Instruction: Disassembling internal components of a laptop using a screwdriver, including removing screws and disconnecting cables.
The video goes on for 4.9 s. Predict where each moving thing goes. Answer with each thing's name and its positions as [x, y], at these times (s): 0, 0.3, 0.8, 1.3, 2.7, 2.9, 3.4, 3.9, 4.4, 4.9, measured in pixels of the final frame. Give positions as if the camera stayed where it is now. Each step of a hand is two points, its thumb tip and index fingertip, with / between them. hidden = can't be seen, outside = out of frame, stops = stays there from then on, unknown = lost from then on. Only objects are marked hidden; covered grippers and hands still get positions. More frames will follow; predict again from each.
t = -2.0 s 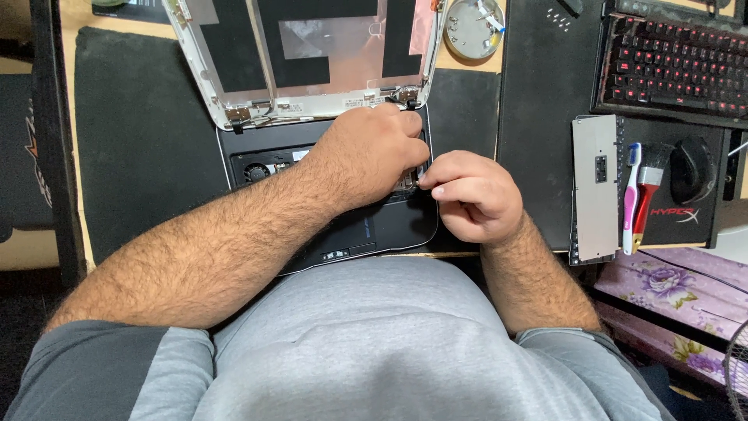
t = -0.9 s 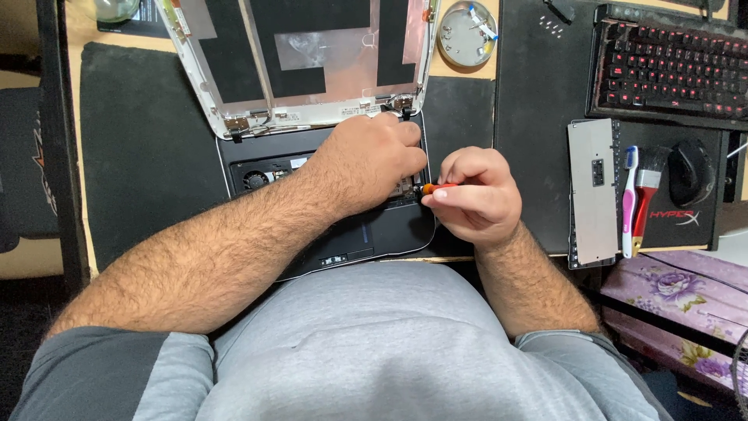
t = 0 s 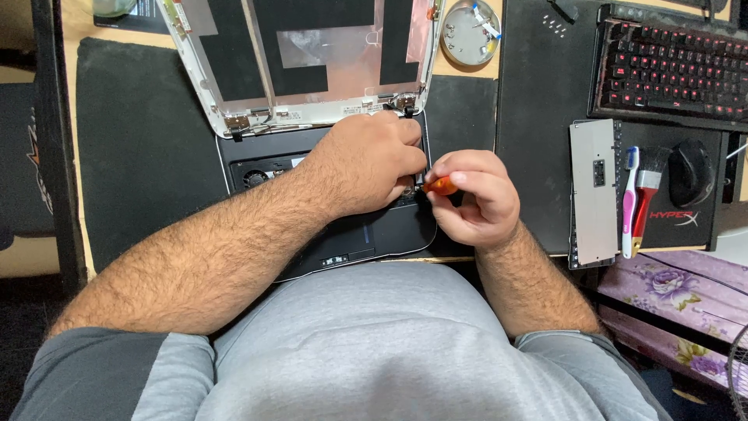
orange and red screwdriver: [438, 186] [434, 187] [438, 183] [441, 184] [444, 183] [450, 180] hidden hidden hidden [510, 35]
left hand: [409, 176]/[411, 168] [408, 177]/[410, 168] [405, 179]/[410, 171] [404, 179]/[411, 172] [409, 194]/[408, 175] [418, 189]/[410, 173] [431, 183]/[414, 177] [432, 170]/[418, 175] [427, 185]/[408, 173] [421, 190]/[415, 174]
right hand: [428, 192]/[446, 179] [432, 192]/[442, 191] [433, 185]/[444, 179] [436, 186]/[446, 169] [448, 183]/[462, 176] [458, 179]/[477, 174] [435, 181]/[432, 179] [428, 165]/[427, 167] [455, 147]/[461, 142] [549, 18]/[547, 1]

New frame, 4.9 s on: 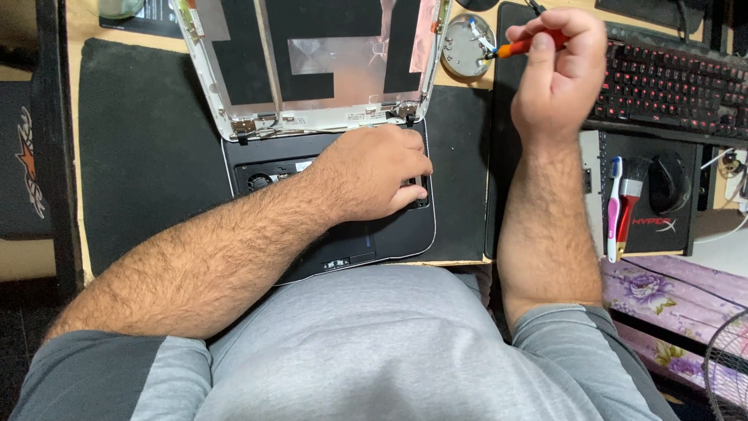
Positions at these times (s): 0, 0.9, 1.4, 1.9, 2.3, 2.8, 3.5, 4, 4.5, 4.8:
orange and red screwdriver: [512, 49] [503, 55] [497, 60] [491, 58] [507, 74] [502, 77] [497, 80] hidden hidden hidden
round metal dish of small parts: [469, 46] [469, 46] [469, 46] [469, 46] [469, 46] [469, 46] [469, 46] [467, 47] [463, 141] [443, 186]
left hand: [423, 194]/[417, 179] [421, 195]/[418, 177] [421, 195]/[419, 176] [421, 195]/[416, 177] [422, 195]/[421, 172] [421, 195]/[419, 172] [421, 195]/[419, 172] [423, 193]/[424, 169] [428, 206]/[446, 97] [423, 241]/[463, 134]
right hand: [548, 35]/[546, 19] [534, 42]/[528, 35] [523, 43]/[519, 37] [516, 41]/[515, 39] [536, 62]/[527, 59] [525, 51]/[516, 50] [477, 81]/[477, 59] [474, 80]/[472, 73] [478, 178]/[468, 166] [464, 213]/[454, 206]

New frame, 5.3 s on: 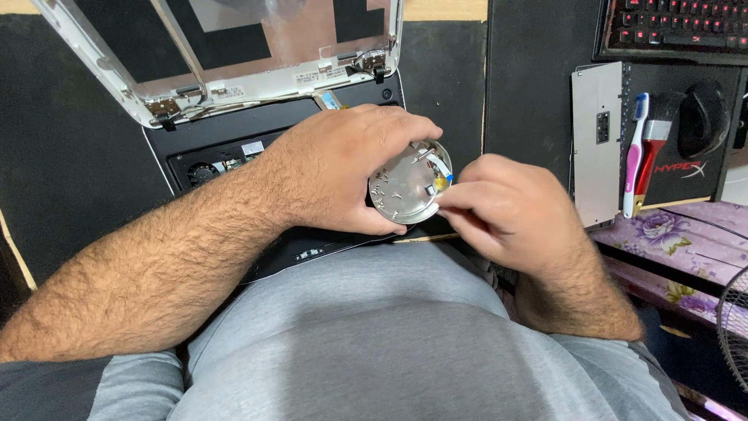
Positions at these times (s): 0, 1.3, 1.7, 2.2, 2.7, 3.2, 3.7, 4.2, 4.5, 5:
orange and red screwdriver: hidden [492, 194] [479, 161] [480, 131] [487, 61] [492, 12] [489, 65] [486, 104] [462, 109] hidden
round metal dish of small parts: [410, 181] [410, 171] [409, 156] [465, 75] outside outside stops
left hand: [401, 236]/[436, 137] [405, 228]/[434, 120] [411, 217]/[433, 99] [414, 194]/[407, 29] [407, 177]/[418, 59] [407, 177]/[420, 94] [402, 163]/[418, 95] [284, 127]/[272, 109] [160, 132]/[150, 136] [188, 137]/[185, 143]
right hand: [444, 209]/[440, 200] [508, 166]/[510, 156] [440, 173]/[429, 173] [493, 113]/[473, 106] [483, 17]/[477, 8] [471, 7]/outside [493, 27]/[503, 18] [493, 93]/[479, 73] [458, 107]/[453, 98] [457, 108]/[459, 107]

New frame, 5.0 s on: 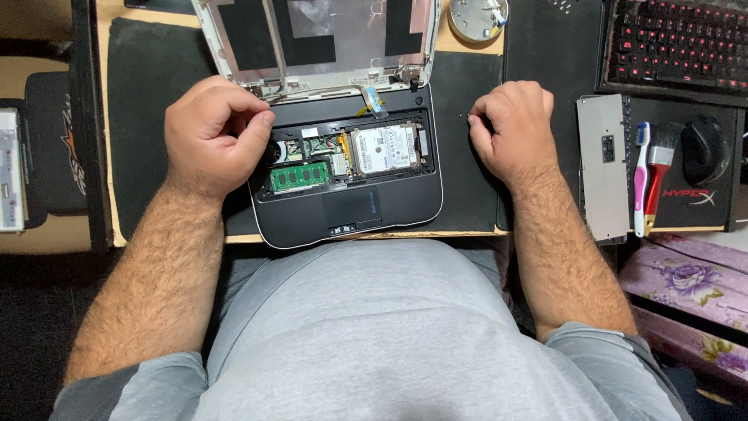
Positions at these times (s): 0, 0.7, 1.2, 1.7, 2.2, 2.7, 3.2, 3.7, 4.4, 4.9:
orange and red screwdriver: hidden hidden [503, 112] [511, 119] [543, 105] [352, 114] [340, 112] [330, 115] stops
left hand: [266, 110]/[264, 112] [278, 123]/[279, 126] [284, 127]/[286, 137] [288, 132]/[286, 141] [293, 123]/[289, 132] [313, 102]/[311, 103] [310, 99]/[307, 101] [307, 91]/[296, 92] [308, 97]/[302, 97] [305, 96]/[303, 100]
right hand: [476, 120]/[477, 120] [480, 116]/[482, 109] [407, 166]/[425, 153] [521, 136]/[520, 112] [547, 112]/[570, 105] [362, 128]/[365, 84] [353, 122]/[351, 105] [355, 136]/[346, 116] [347, 134]/[352, 128] [347, 129]/[348, 113]

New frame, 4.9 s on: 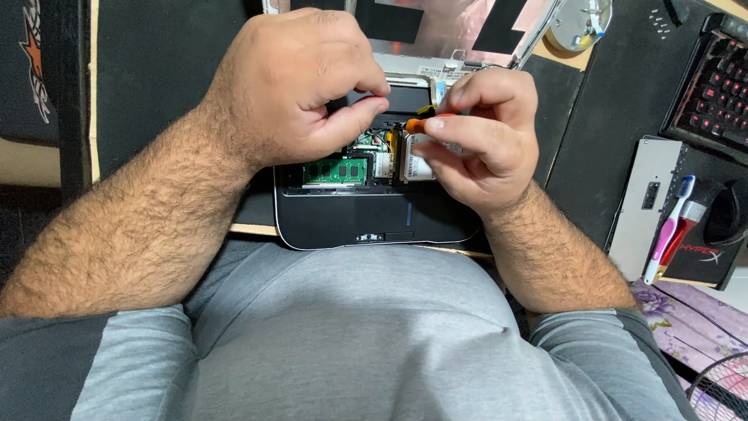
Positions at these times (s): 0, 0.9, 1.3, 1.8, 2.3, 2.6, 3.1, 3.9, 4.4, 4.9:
right hand: [422, 141]/[434, 126] [408, 140]/[435, 117] [412, 138]/[422, 121] [417, 131]/[421, 117] [420, 129]/[425, 113] [432, 130]/[434, 106] [420, 128]/[430, 110] [427, 122]/[436, 108] [438, 127]/[444, 107] [442, 127]/[440, 107]

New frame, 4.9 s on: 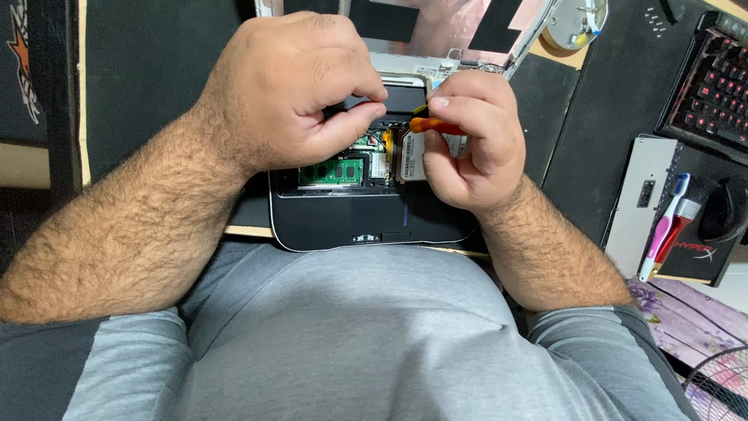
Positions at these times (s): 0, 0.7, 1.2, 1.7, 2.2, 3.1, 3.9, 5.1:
orange and red screwdriver: [424, 124] [421, 127] [416, 126] [414, 129] [406, 124] stops
left hand: [380, 98]/[380, 98] [383, 98]/[381, 99] [384, 100]/[380, 99] [385, 109]/[373, 101] [381, 117]/[378, 104] stops
right hand: [440, 127]/[438, 107] [428, 125]/[429, 114] [426, 127]/[427, 115] [426, 129]/[425, 118] [418, 134]/[425, 113] [417, 127]/[426, 123] stops

